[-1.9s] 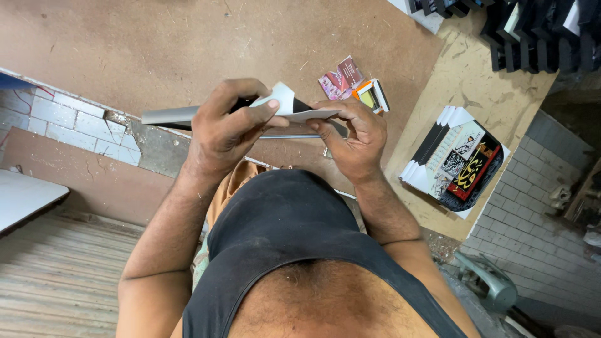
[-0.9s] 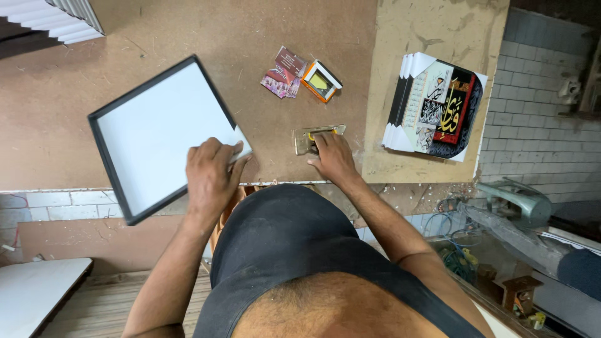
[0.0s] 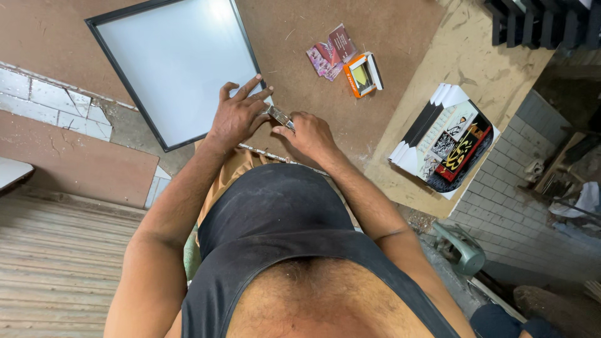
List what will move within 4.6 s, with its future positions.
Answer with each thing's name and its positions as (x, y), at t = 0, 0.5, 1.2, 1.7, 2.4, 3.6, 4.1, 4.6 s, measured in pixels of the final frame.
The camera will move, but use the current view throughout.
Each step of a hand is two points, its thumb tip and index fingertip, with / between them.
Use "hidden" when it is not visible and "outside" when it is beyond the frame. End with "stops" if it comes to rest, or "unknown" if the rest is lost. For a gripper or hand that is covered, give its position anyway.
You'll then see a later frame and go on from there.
black-framed sunset picture: (177, 68) (182, 66) (197, 87) (199, 83) (187, 88) (207, 67) (182, 64) (185, 64)
metal staple gun with yellow grip: (284, 119) (295, 126) (319, 131) (319, 131) (319, 131) (332, 131) (309, 122) (289, 117)
white card corner protector: (268, 97) (268, 103) (301, 65) (317, 94) hidden (265, 12) hidden hidden
white card corner protector: hidden hidden (320, 48) (340, 37) (249, 68) (286, 102) (271, 97) (273, 95)
left hand: (269, 118)/(264, 109) (258, 126)/(254, 103) (157, 138)/(152, 130) (241, 82)/(223, 38) (243, 88)/(215, 66) (280, 120)/(279, 102) (272, 113)/(267, 103) (275, 118)/(268, 109)
right hand: (273, 130)/(291, 126) (283, 128)/(304, 125) (316, 52)/(322, 54) (363, 71)/(368, 66) (284, 90)/(291, 74) (312, 140)/(325, 121) (302, 133)/(315, 130) (277, 125)/(298, 126)

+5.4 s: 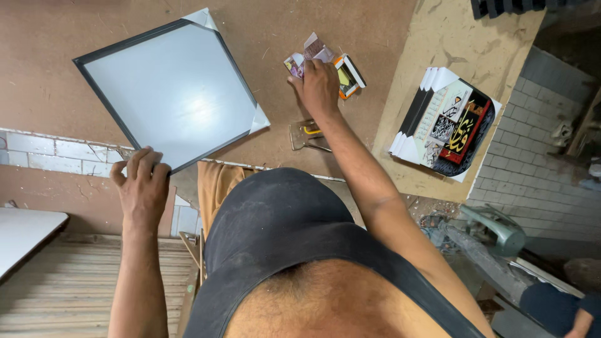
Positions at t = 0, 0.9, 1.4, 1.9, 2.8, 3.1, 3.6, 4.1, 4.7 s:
black-framed sunset picture: (171, 94) (174, 150) (172, 151) (208, 167) (166, 102) (171, 96) (171, 97) (178, 89) (213, 143)
metal staple gun with yellow grip: (309, 135) (309, 135) (309, 135) (309, 135) (300, 142) (294, 138) (274, 132) (305, 138) (303, 142)
white card corner protector: (202, 19) hidden hidden hidden (78, 86) (85, 76) (89, 75) (94, 66) (87, 87)
white card corner protector: (259, 119) hidden hidden hidden (186, 27) (202, 31) (204, 24) (206, 18) hidden
white card corner protector: (302, 60) (240, 113) (209, 129) (244, 165) (251, 122) (255, 116) (256, 114) (257, 119) (292, 112)
left hand: (165, 169)/(165, 168) (235, 150)/(188, 106) (221, 148)/(198, 143) (240, 178)/(226, 149) (257, 134)/(249, 128) (258, 134)/(252, 126) (260, 133)/(254, 127) (190, 168)/(175, 159) (176, 165)/(164, 155)
right hand: (291, 80)/(308, 68) (275, 126)/(283, 109) (257, 135)/(262, 122) (241, 144)/(242, 151) (299, 157)/(307, 140) (286, 146)/(303, 145) (265, 138)/(280, 139) (297, 125)/(314, 123) (298, 66)/(299, 67)

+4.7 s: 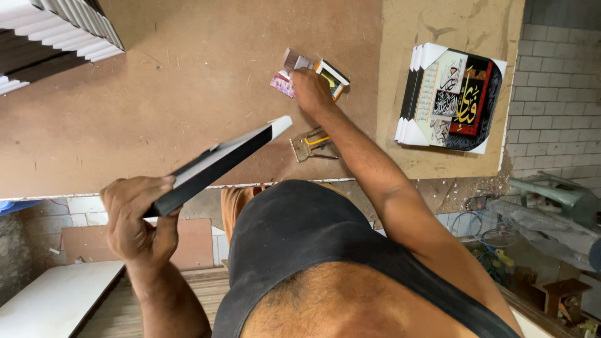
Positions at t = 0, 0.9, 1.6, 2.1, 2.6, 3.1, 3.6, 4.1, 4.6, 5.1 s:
black-framed sunset picture: (211, 167) (204, 142) (225, 160) (178, 135) (190, 127) (193, 130) (211, 130) (199, 50) outside outside
metal staple gun with yellow grip: (312, 146) (312, 146) (312, 146) (317, 142) (301, 146) (289, 146) (325, 147) (328, 134) (330, 119) (330, 119)
white card corner protector: (112, 137) (88, 195) (128, 183) (152, 207) (192, 194) (197, 196) (188, 199) hidden hidden hidden
white card corner protector: hidden hidden hidden (103, 122) (116, 120) (121, 122) (134, 125) hidden hidden hidden
white card corner protector: (280, 125) hidden hidden (194, 66) (211, 65) (214, 66) (214, 66) hidden hidden hidden
white card corner protector: (293, 70) (202, 140) (254, 161) (249, 142) (264, 136) (266, 134) (273, 140) hidden hidden hidden
left hand: (182, 192)/(168, 186) (211, 143)/(178, 140) (250, 169)/(242, 140) (255, 149)/(245, 143) (270, 150)/(264, 142) (275, 152)/(269, 143) (240, 174)/(233, 168) (82, 133)/(80, 98) outside outside
right hand: (295, 77)/(296, 78) (252, 127)/(250, 112) (238, 135)/(253, 148) (313, 164)/(316, 139) (293, 157)/(311, 152) (280, 156)/(297, 149) (321, 142)/(327, 134) (303, 79)/(287, 69) outside outside

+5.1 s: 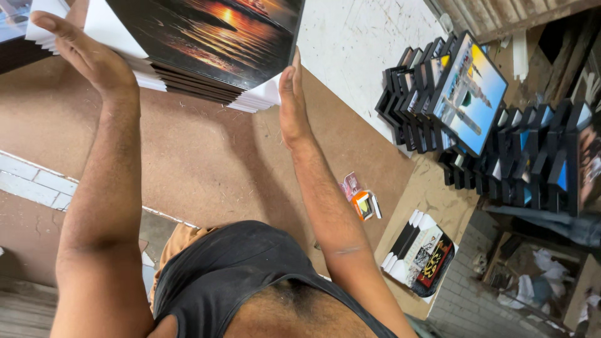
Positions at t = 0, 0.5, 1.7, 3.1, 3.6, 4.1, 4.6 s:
black-framed sunset picture: (207, 14) outside stops
framed green-domed mosque picture: (470, 94) (470, 94) (439, 130) (343, 79) stops
framed green-domed mosque picture: hidden hidden hidden (421, 109) (318, 68) (307, 59) (301, 90)
left hand: (63, 37)/(100, 13) (136, 123)/(128, 105) (199, 239)/(184, 228) (237, 188)/(232, 183) (284, 174)/(279, 165) (253, 193)/(247, 187) (250, 196)/(247, 192)
right hand: (294, 73)/(294, 45) (286, 158)/(256, 154) (386, 144)/(374, 133) (420, 120)/(410, 117) (349, 131)/(343, 121) (338, 103)/(338, 102) (398, 123)/(383, 116)

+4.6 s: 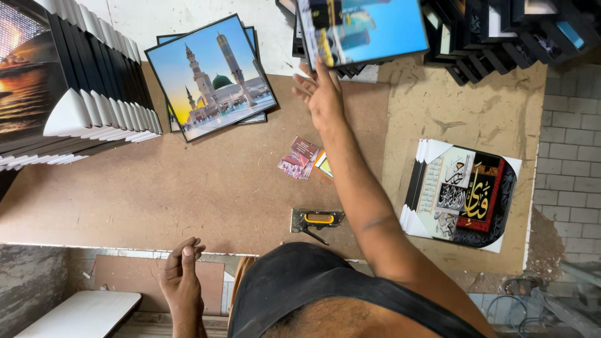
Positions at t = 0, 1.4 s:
framed blue-sky tower picture: (362, 23) (143, 298)
left hand: (187, 248)/(192, 241) (154, 274)/(146, 263)
right hand: (322, 63)/(316, 61) (298, 171)/(298, 164)

